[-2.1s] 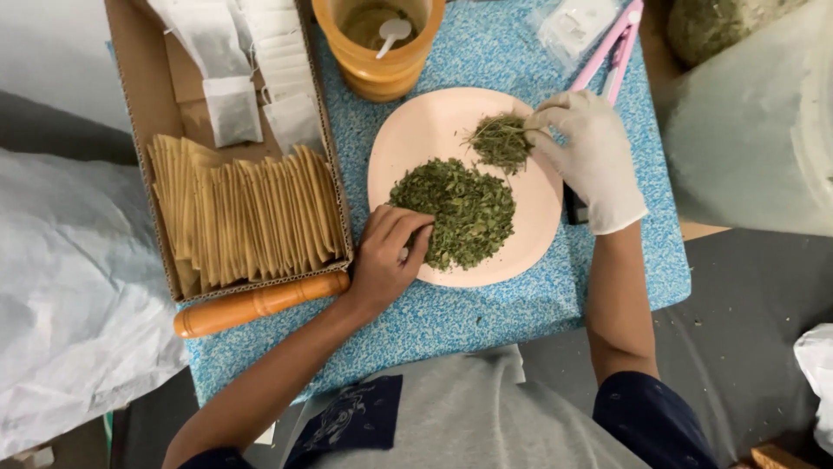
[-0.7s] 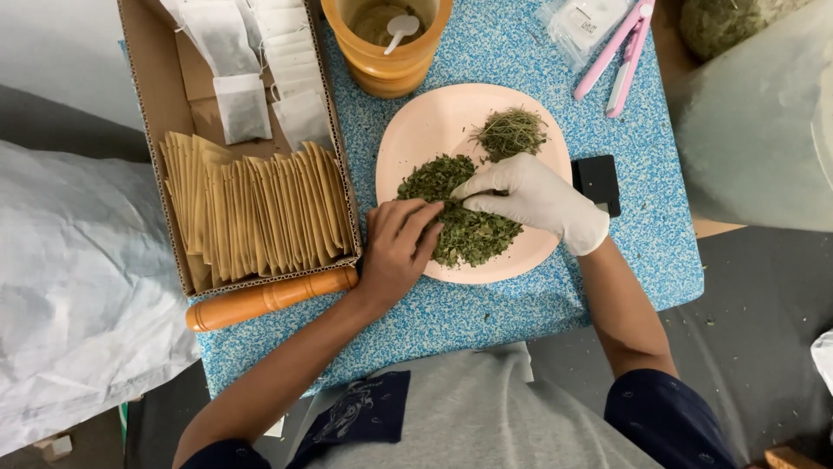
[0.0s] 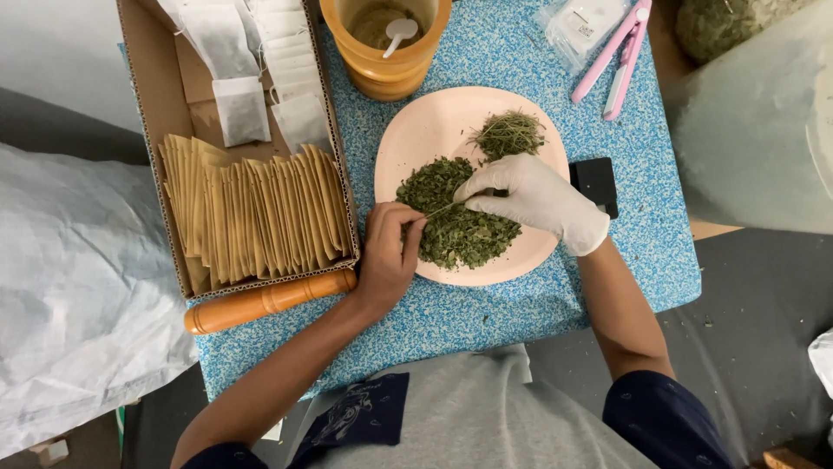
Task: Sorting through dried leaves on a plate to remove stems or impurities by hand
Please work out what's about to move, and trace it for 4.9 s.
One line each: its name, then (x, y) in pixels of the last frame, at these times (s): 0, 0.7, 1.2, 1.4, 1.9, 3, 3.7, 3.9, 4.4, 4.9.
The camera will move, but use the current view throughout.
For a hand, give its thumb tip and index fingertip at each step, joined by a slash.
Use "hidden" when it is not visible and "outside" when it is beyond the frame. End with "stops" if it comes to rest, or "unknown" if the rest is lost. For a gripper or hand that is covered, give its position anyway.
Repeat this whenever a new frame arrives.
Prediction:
long thin green stem: (442, 208) (447, 221) (436, 226) (459, 202) (528, 117) hidden hidden hidden hidden hidden
left hand: (423, 219)/(425, 224) (423, 225)/(423, 237) (419, 223)/(421, 236) (420, 223)/(422, 235) (454, 240)/(450, 231) (452, 256)/(455, 239) (437, 255)/(447, 240) (443, 254)/(449, 239) stops
right hand: (463, 207)/(452, 200) (453, 227)/(440, 215) (443, 229)/(436, 225) (464, 203)/(459, 202) (532, 124)/(538, 115) (499, 210)/(489, 204) (473, 226)/(477, 223) (482, 228)/(484, 224) (471, 247)/(474, 243) (467, 237)/(470, 232)

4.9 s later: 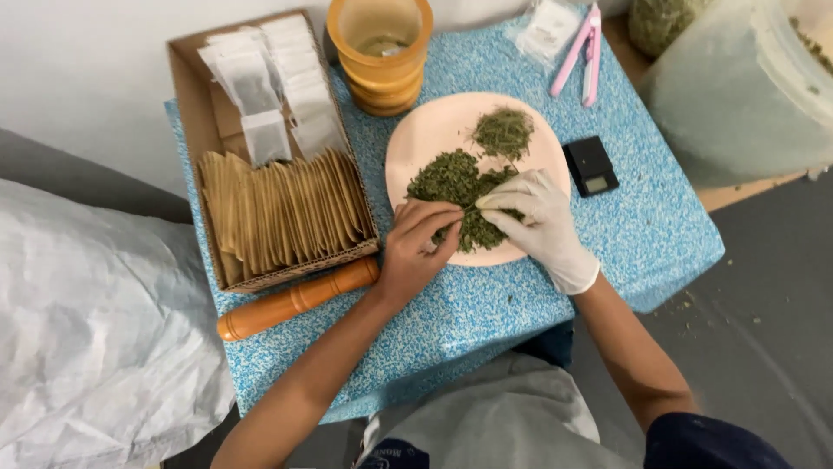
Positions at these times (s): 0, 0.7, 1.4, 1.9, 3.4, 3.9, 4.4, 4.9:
left hand: (460, 221)/(464, 216) (454, 221)/(460, 221) (468, 229)/(459, 213) (470, 228)/(459, 230) (451, 208)/(453, 208) stops
right hand: (478, 213)/(480, 207) (466, 216)/(467, 213) (495, 125)/(485, 105) (472, 198)/(463, 190) (466, 193)/(460, 187) (458, 204)/(454, 199) (461, 209)/(450, 205) (459, 209)/(454, 210)

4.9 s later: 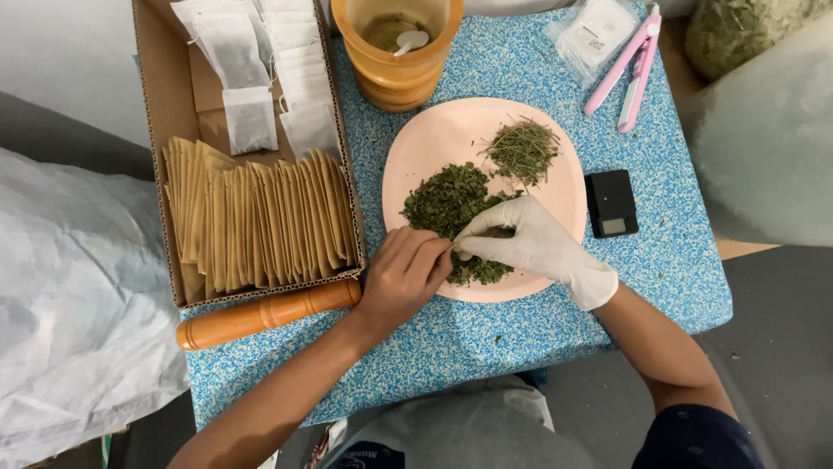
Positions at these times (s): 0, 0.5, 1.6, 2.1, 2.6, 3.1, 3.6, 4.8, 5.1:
thin dried stem: (454, 245) (524, 135) hidden hidden hidden hidden hidden hidden hidden
left hand: (449, 242)/(452, 248) (449, 242)/(451, 244) (445, 240)/(453, 241) (445, 241)/(447, 242) (448, 243)/(451, 243) (448, 241)/(452, 240) (446, 246)/(450, 236) (437, 236)/(455, 228) (442, 237)/(456, 229)
right hand: (459, 245)/(453, 244) (536, 141)/(539, 141) (446, 242)/(445, 229) (452, 235)/(449, 232) (458, 234)/(456, 232) (483, 204)/(486, 216) (544, 129)/(543, 132) (476, 231)/(485, 222) (479, 226)/(485, 223)

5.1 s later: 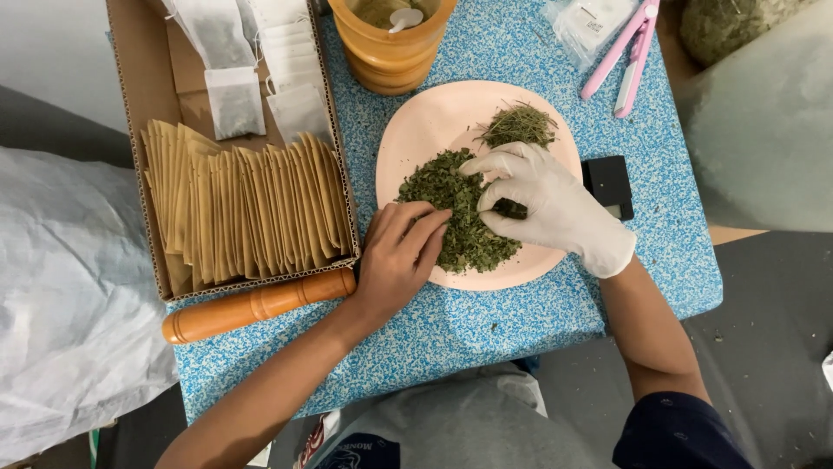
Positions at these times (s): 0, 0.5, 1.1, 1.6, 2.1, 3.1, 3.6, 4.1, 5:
short dried stem: hidden hidden hidden hidden hidden (461, 226) (458, 223) (484, 189) hidden
left hand: (441, 224)/(455, 215) (448, 227)/(453, 228) (445, 226)/(447, 228) (443, 228)/(447, 215) (439, 232)/(454, 229) (451, 229)/(456, 222) (447, 226)/(452, 229) stops
right hand: (478, 212)/(483, 209) (468, 223)/(470, 222) (473, 214)/(476, 217) (548, 119)/(555, 115) (490, 184)/(490, 181) (462, 220)/(468, 216) (462, 217)/(460, 207) (481, 187)/(485, 189) (469, 202)/(478, 196)

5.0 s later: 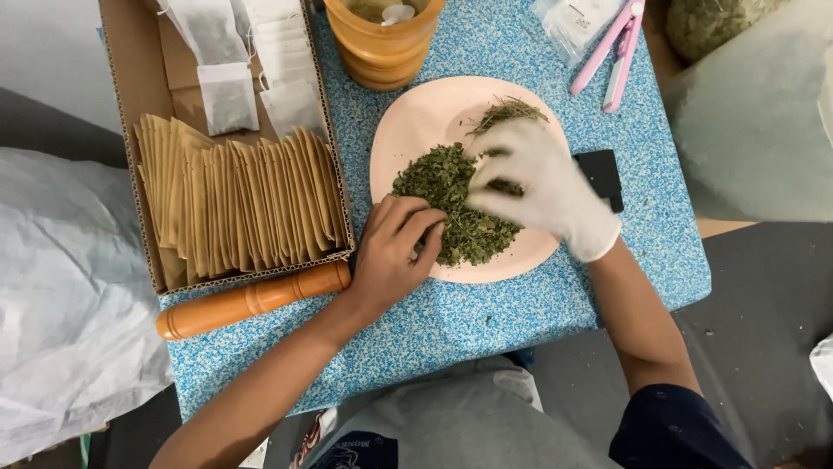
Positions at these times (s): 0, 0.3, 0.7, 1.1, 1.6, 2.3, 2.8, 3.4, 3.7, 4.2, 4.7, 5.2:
left hand: (440, 221)/(447, 220) (438, 217)/(445, 217) (442, 219)/(448, 218) (445, 221)/(450, 222) (443, 222)/(448, 225) (438, 218)/(442, 219) (456, 244)/(462, 226) (482, 352)/(492, 305) (483, 341)/(487, 302) (431, 227)/(439, 217) (438, 223)/(445, 207) (433, 219)/(445, 212)
right hand: (461, 193)/(471, 187) (455, 227)/(468, 209) (457, 216)/(466, 210) (450, 221)/(457, 215) (449, 218)/(455, 212) (453, 206)/(456, 202) (533, 113)/(538, 108) (426, 186)/(405, 178) (423, 184)/(420, 180) (436, 193)/(445, 187) (453, 214)/(455, 211) (462, 212)/(462, 208)

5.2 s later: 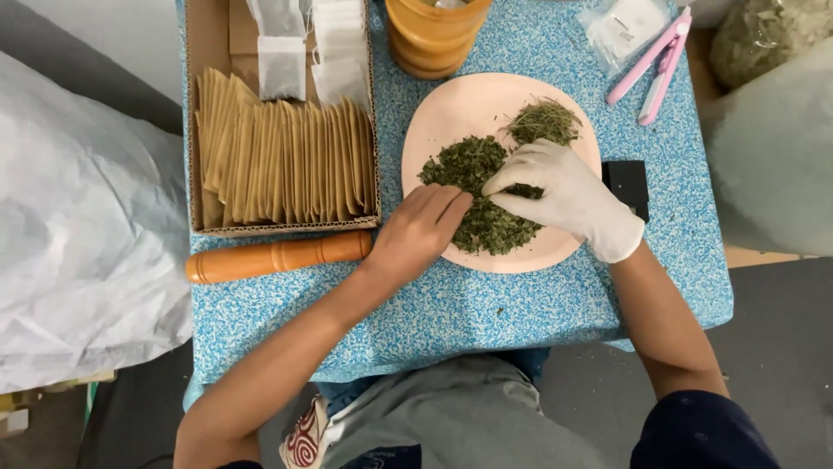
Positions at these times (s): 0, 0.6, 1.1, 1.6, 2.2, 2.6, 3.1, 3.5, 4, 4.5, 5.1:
left hand: (458, 205)/(471, 198) (457, 207)/(462, 208) (448, 203)/(457, 207) (437, 212)/(458, 203) (468, 209)/(466, 200) (463, 204)/(464, 199) (465, 203)/(466, 201) (463, 202)/(464, 205) (463, 205)/(466, 207) (463, 206)/(463, 200) (476, 226)/(460, 205)
right hand: (488, 200)/(488, 197) (474, 204)/(475, 199) (551, 118)/(557, 116) (570, 110)/(564, 98) (480, 199)/(477, 193) (470, 204)/(474, 202) (473, 206)/(471, 198) (473, 205)/(473, 200) (469, 203)/(469, 193) (554, 110)/(559, 109) (496, 166)/(493, 163)

